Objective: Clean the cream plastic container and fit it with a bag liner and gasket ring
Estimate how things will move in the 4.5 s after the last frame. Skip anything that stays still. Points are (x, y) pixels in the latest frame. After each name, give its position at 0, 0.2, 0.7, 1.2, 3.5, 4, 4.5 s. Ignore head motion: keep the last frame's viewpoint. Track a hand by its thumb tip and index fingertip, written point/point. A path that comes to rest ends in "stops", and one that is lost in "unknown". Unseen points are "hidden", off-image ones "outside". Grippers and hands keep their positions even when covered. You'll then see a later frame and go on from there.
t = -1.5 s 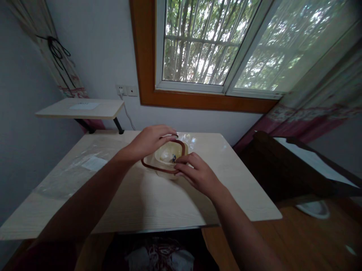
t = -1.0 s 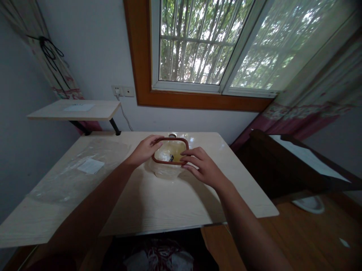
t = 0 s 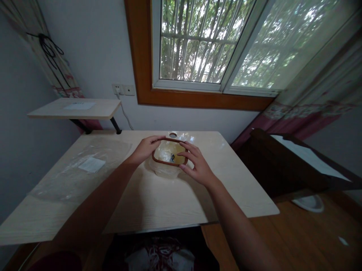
cream plastic container with clear liner: (169, 159) (169, 159) (166, 158) (149, 154) (84, 144) stops
brown gasket ring: (170, 152) (170, 152) (167, 151) (147, 147) (80, 137) stops
clear plastic bag with white label: (82, 170) (82, 170) (82, 170) (82, 170) (84, 173) (83, 175) (82, 178)
left hand: (162, 141)/(166, 136) (162, 141)/(165, 137) (157, 142)/(160, 136) (136, 147)/(132, 150) (77, 160)/(71, 158) (76, 168)/(71, 164) (74, 180)/(66, 177)
right hand: (180, 165)/(178, 156) (179, 165)/(178, 157) (180, 162)/(177, 151) (169, 166)/(170, 149) (169, 166)/(165, 162) (167, 169)/(162, 165) (167, 169)/(162, 167)

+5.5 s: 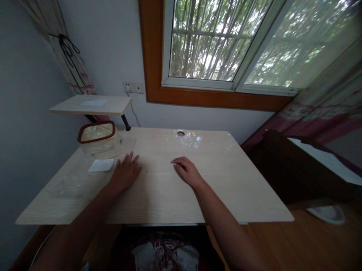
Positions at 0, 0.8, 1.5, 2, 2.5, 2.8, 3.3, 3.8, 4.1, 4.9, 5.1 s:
left hand: (140, 168)/(138, 157) (140, 159)/(144, 158) (145, 154)/(146, 162) (153, 149)/(149, 167) (158, 159)/(152, 174) (159, 160)/(152, 175) (159, 160)/(152, 174) (160, 159)/(153, 174) (159, 159)/(152, 174) (152, 155)/(152, 158) (146, 157)/(146, 159)
right hand: (177, 165)/(172, 163) (178, 165)/(173, 163) (180, 161)/(177, 164) (183, 150)/(183, 171) (176, 158)/(178, 178) (174, 160)/(178, 179) (175, 159)/(178, 179) (175, 159)/(177, 179) (174, 159)/(177, 178) (179, 154)/(179, 154) (179, 155)/(178, 153)

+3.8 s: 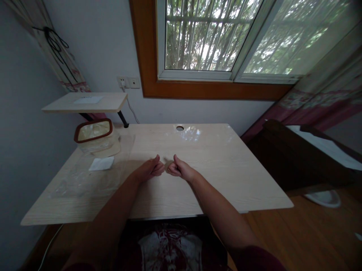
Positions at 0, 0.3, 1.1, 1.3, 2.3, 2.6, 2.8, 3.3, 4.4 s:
cream plastic container with clear liner: (97, 137) (97, 137) (97, 137) (97, 137) (98, 137) (98, 138) (99, 138) (118, 138) (153, 138)
brown gasket ring: (93, 130) (93, 130) (93, 130) (93, 130) (94, 130) (94, 131) (95, 132) (117, 132) (152, 132)
left hand: (159, 155)/(153, 170) (159, 155)/(153, 170) (151, 152)/(151, 154) (146, 153)/(146, 156) (98, 141)/(95, 136) (99, 142)/(96, 141) (100, 143)/(98, 142) (118, 146)/(118, 145) (153, 146)/(153, 142)
right hand: (175, 154)/(178, 173) (174, 154)/(178, 173) (179, 149)/(178, 149) (179, 149)/(178, 148) (179, 149)/(178, 148) (179, 150)/(177, 149) (179, 150)/(177, 149) (178, 150)/(176, 149) (179, 148)/(175, 146)

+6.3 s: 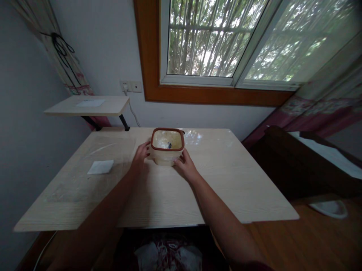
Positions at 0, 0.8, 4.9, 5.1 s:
left hand: (145, 148)/(150, 142) (162, 133)/(162, 131) unknown

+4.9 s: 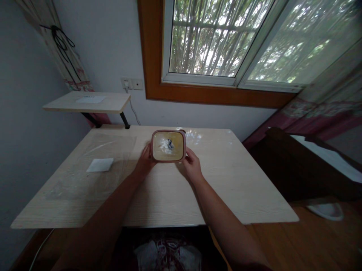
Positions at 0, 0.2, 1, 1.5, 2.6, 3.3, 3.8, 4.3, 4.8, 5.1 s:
brown gasket ring: (169, 145) (169, 145) (168, 140) (169, 139) stops
right hand: (180, 157)/(180, 148) (182, 158)/(180, 148) (183, 159)/(179, 149) (183, 158)/(179, 149) (182, 156)/(181, 159) (178, 159)/(178, 162) (179, 158)/(182, 160) (175, 159)/(182, 149) (184, 156)/(187, 151) (187, 155)/(189, 152)

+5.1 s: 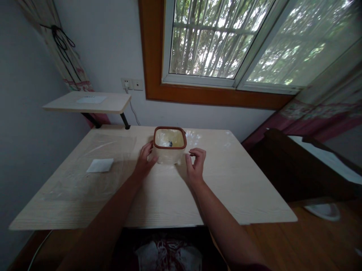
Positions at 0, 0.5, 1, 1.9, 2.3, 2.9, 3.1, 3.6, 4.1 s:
cream plastic container with clear liner: (170, 145) (168, 145) (167, 145) (162, 149) (162, 149) (163, 148) stops
brown gasket ring: (170, 138) (168, 138) (168, 137) (162, 143) (162, 143) (168, 134) (181, 131) (201, 147) (198, 156)
left hand: (157, 156)/(154, 143) (159, 157)/(154, 143) (160, 157)/(155, 142) (161, 164)/(147, 141) stops
right hand: (188, 156)/(190, 153) (175, 149)/(175, 145) (160, 151)/(162, 148) (158, 160)/(158, 158) (159, 157)/(158, 156) (168, 147)/(167, 147) (181, 145)/(180, 144) (198, 158)/(197, 155) (194, 167)/(194, 165)

